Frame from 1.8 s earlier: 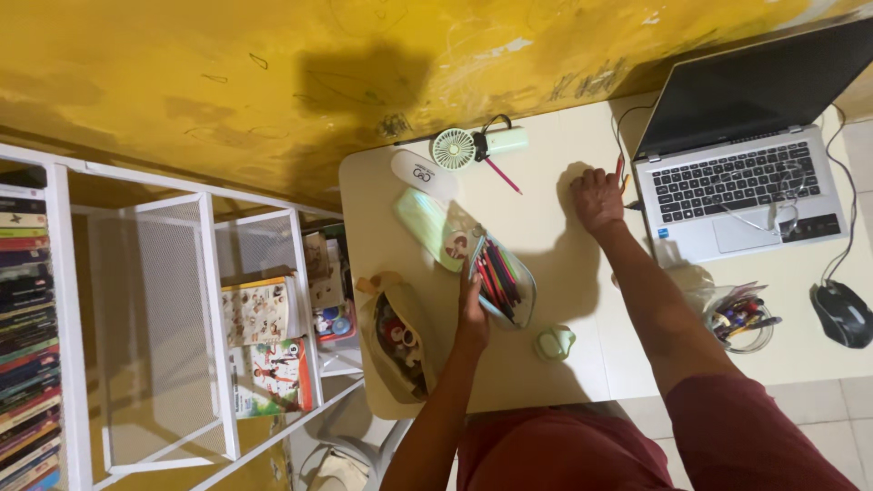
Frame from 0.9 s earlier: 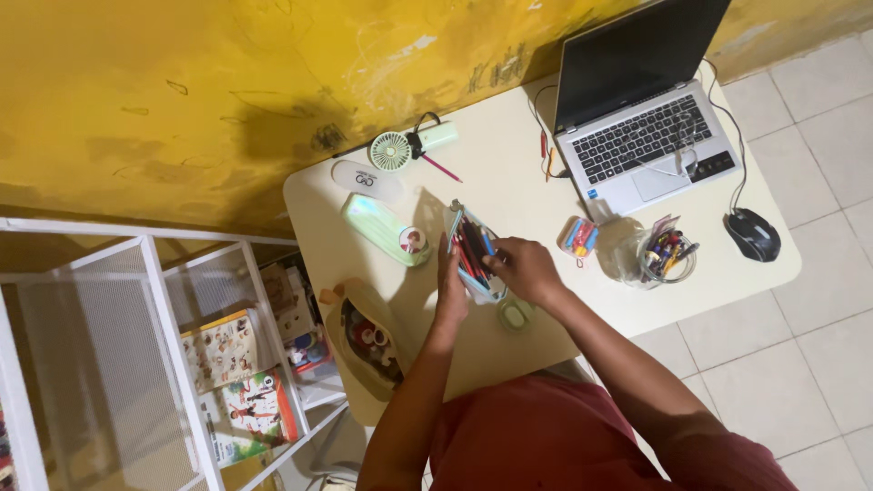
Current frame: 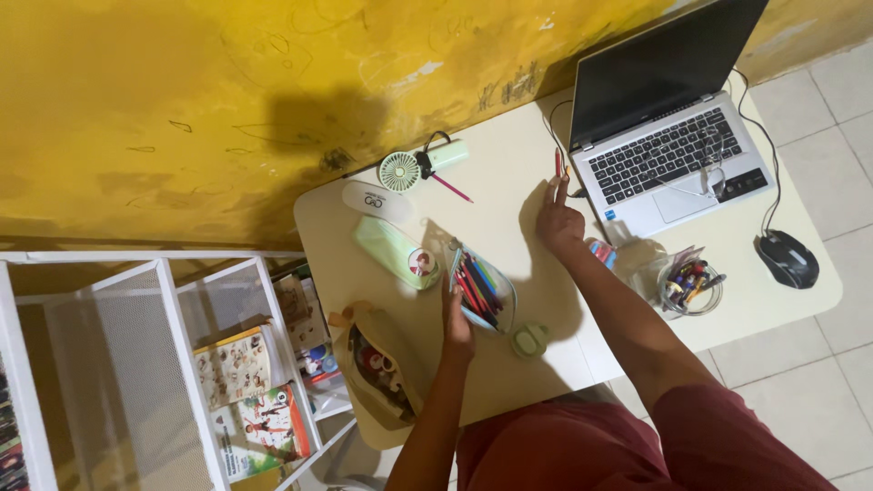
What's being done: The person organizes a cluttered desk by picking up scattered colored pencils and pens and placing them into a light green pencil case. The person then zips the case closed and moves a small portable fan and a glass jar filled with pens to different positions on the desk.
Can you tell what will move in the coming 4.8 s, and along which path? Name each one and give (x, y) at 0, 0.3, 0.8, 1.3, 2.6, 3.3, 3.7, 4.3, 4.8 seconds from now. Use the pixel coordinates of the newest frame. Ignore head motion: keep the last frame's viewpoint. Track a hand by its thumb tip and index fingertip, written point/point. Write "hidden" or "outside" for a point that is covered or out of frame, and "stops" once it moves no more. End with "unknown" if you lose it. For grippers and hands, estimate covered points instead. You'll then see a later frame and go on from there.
translucent pencil case with blue zipper: (482, 288) (479, 285) (466, 289) (469, 289) (468, 277) (462, 292) (457, 297) (448, 296) (464, 298)
short orange colored pencil: (562, 181) (569, 171) (536, 211) (508, 237) hidden hidden hidden hidden hidden
short red colored pencil: (558, 162) (558, 162) (558, 162) (558, 162) (545, 147) (472, 275) hidden hidden hidden
magenta colored pencil: (452, 188) (452, 188) (452, 188) (452, 188) (452, 188) (452, 188) (452, 188) (466, 191) (528, 284)
left hand: (457, 288)/(454, 265) (454, 287)/(452, 262) (441, 289)/(436, 268) (443, 286)/(434, 262) (443, 277)/(437, 253) (438, 292)/(429, 266) (435, 302)/(433, 280) (427, 300)/(429, 278) (436, 300)/(433, 272)
right hand: (552, 216)/(553, 188) (552, 197)/(565, 172) (534, 232)/(535, 220) (516, 247)/(517, 244) (544, 162)/(547, 166) (479, 282)/(480, 274) (485, 219)/(485, 213) (481, 216)/(474, 206) (532, 282)/(529, 272)

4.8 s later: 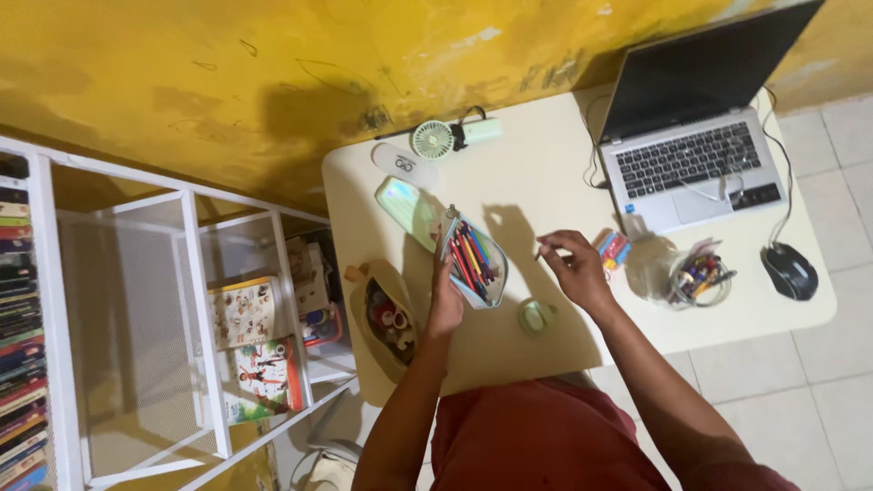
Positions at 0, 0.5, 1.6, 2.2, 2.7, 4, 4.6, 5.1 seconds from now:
translucent pencil case with blue zipper: (475, 261) (475, 275) (427, 253) (513, 292) (495, 298) (497, 298) (505, 336) (499, 323)
magenta colored pencil: (540, 251) (471, 264) hidden hidden hidden hidden hidden hidden
left hand: (448, 257)/(447, 233) (455, 269)/(459, 241) (415, 261)/(417, 246) (504, 284)/(496, 259) (470, 292)/(460, 270) (500, 302)/(464, 275) (481, 313)/(468, 297) (481, 322)/(474, 309)
right hand: (543, 251)/(541, 242) (479, 264)/(481, 244) (394, 177)/(395, 182) (523, 262)/(519, 250) (494, 262)/(489, 255) (495, 265)/(492, 259) (493, 304)/(485, 299) (490, 319)/(492, 318)

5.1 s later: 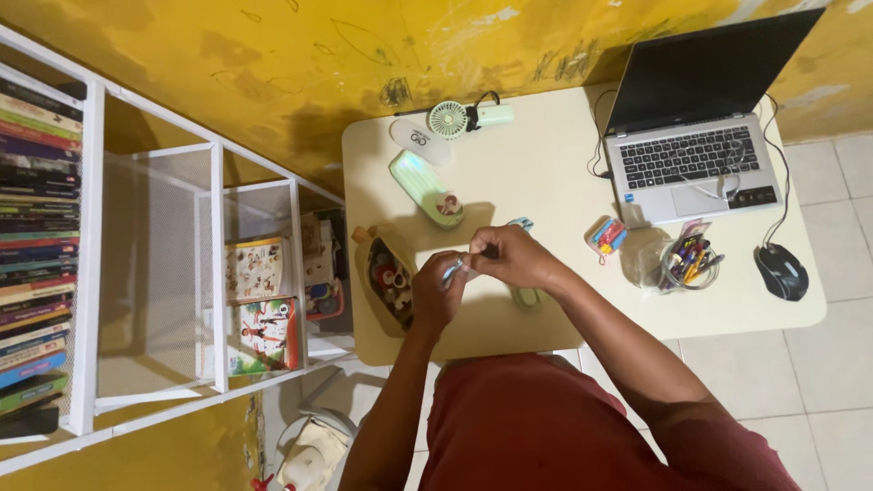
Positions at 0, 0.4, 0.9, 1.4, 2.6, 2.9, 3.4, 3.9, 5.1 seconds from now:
translucent pencil case with blue zipper: (480, 259) (478, 264) (498, 261) (488, 233) (536, 102) stops
mint green portable fan: (467, 117) (467, 117) (467, 117) (467, 117) (460, 111) (461, 115) (477, 130) (472, 86) (497, 182)
left hand: (465, 268)/(460, 256) (463, 263)/(460, 250) (461, 264)/(460, 254) (458, 246)/(448, 223) (518, 285)/(511, 249) (517, 280)/(526, 252) (517, 288)/(524, 262) (519, 291)/(528, 264) (444, 222)/(448, 237)
right hand: (473, 263)/(476, 263) (494, 244)/(490, 238) (538, 242)/(530, 219) (508, 228)/(504, 220) (479, 117)/(477, 93) (462, 118)/(465, 91) (472, 138)/(474, 108) (469, 90)/(463, 76) (489, 212)/(515, 189)

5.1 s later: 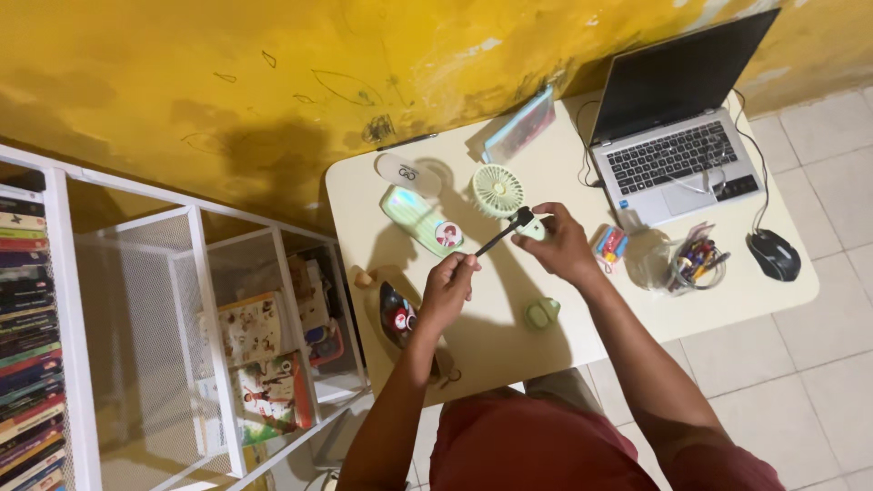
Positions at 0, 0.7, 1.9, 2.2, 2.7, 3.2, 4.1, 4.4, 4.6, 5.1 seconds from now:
mint green portable fan: (510, 205) (582, 277) (649, 271) (632, 264) (587, 259) (580, 264) (551, 194) (549, 166) (544, 166) (539, 163)
round mint green fan base: (542, 314) (542, 314) (550, 310) (543, 293) (550, 301) (546, 289) (534, 227) (532, 193) (526, 190) (522, 185)
left hand: (472, 259)/(477, 272) (561, 282)/(561, 277) (555, 330)/(552, 297) (539, 289)/(546, 282) (533, 288)/(565, 285) (531, 282)/(555, 271) (529, 214)/(529, 212) (519, 183)/(515, 180) (521, 190)/(516, 176) (448, 156)/(443, 151)
right hand: (516, 241)/(537, 213) (579, 306)/(584, 254) (635, 286)/(636, 278) (623, 279)/(622, 266) (576, 279)/(579, 254) (583, 288)/(578, 267) (559, 211)/(553, 193) (550, 183)/(542, 166) (545, 180)/(538, 165) (544, 182)/(539, 156)

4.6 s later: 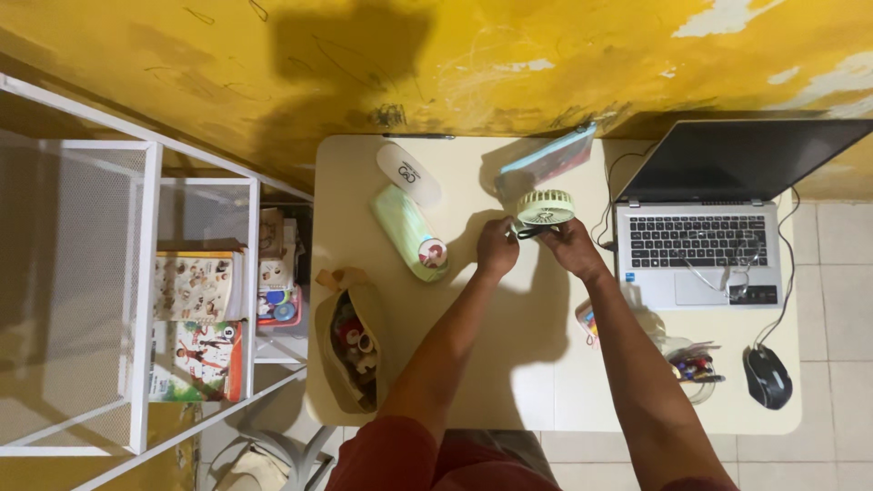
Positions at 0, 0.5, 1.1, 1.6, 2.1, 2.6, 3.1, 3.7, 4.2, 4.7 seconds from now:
black pen: (419, 135) (419, 135) (429, 142) (454, 122) (568, 380) (778, 424) (735, 393) (733, 385) hidden hidden
glass jar filled with pens: (692, 370) (692, 370) (692, 370) (692, 370) (692, 370) (692, 370) (713, 381) (718, 375) stops
left hand: (512, 233)/(511, 217) (443, 178)/(439, 172) (444, 146)/(443, 144) (468, 119)/(467, 106) (585, 388)/(592, 372) (718, 442)/(707, 409) (703, 428)/(704, 399) (710, 418)/(711, 397) (708, 417)/(709, 396) (698, 412)/(705, 391)
right hand: (538, 234)/(535, 215) (538, 233)/(540, 204) (518, 338)/(526, 306) (503, 354)/(499, 326) (606, 423)/(616, 391) (794, 449)/(798, 434) (748, 409)/(754, 402) (737, 401)/(746, 396) (736, 400)/(745, 399) (726, 435)/(726, 415)

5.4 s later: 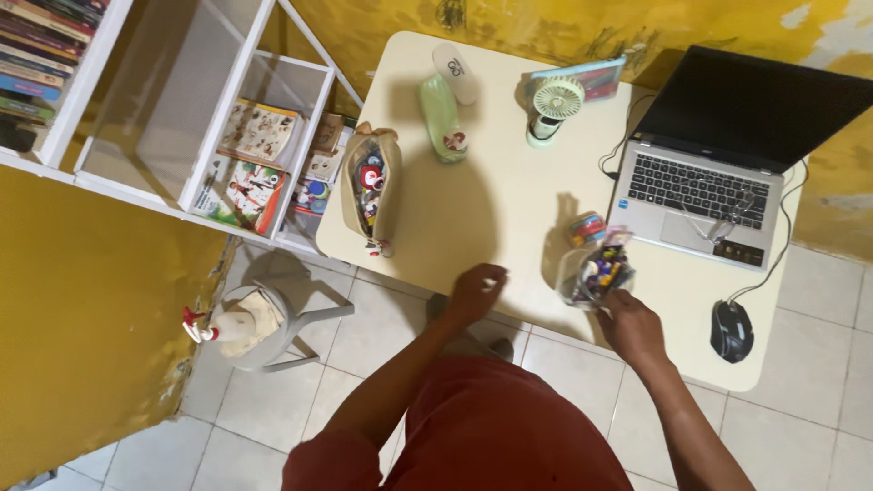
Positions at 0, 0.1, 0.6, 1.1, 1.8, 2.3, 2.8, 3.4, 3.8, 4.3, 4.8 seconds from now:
glass jar filled with pens: (597, 273) (566, 259) (474, 164) (471, 141) (449, 136) stops
beige fabric pouch: (371, 184) (371, 184) (361, 179) (362, 169) (354, 161) (354, 164) (348, 157) (350, 159) (346, 157) (354, 163) (351, 156)
left hand: (504, 278)/(504, 272) (461, 266)/(459, 264) (374, 243)/(364, 241) (369, 236)/(363, 240) (354, 241)/(363, 244) (349, 249)/(358, 243) (356, 233)/(350, 224) (348, 226)/(352, 223) (348, 215)/(345, 207) (355, 239)/(346, 232) (358, 232)/(357, 228)
right hand: (598, 314)/(599, 304) (568, 296)/(570, 285) (473, 192)/(477, 183) (469, 168)/(474, 163) (354, 244)/(343, 226) (357, 227)/(350, 221) (347, 211)/(349, 211) (354, 219)/(341, 211) (355, 230)/(346, 218) (356, 224)/(348, 214) (349, 210)/(345, 206)

